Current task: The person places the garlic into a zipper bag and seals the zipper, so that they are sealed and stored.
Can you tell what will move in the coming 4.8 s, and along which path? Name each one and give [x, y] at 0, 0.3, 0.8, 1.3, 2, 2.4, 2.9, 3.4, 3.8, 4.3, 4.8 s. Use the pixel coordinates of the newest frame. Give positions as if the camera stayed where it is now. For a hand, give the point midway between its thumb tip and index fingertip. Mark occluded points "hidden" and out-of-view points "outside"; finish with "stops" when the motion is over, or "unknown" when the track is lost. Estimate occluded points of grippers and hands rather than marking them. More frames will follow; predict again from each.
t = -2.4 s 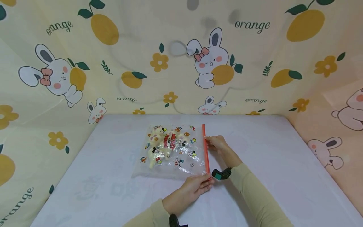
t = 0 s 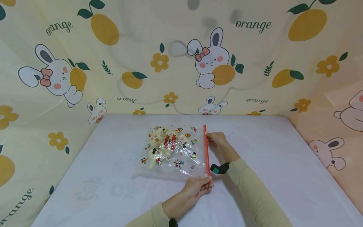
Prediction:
left hand: [216, 178] [216, 178] [216, 179] [217, 180] [217, 182] [217, 183] [218, 184] stops

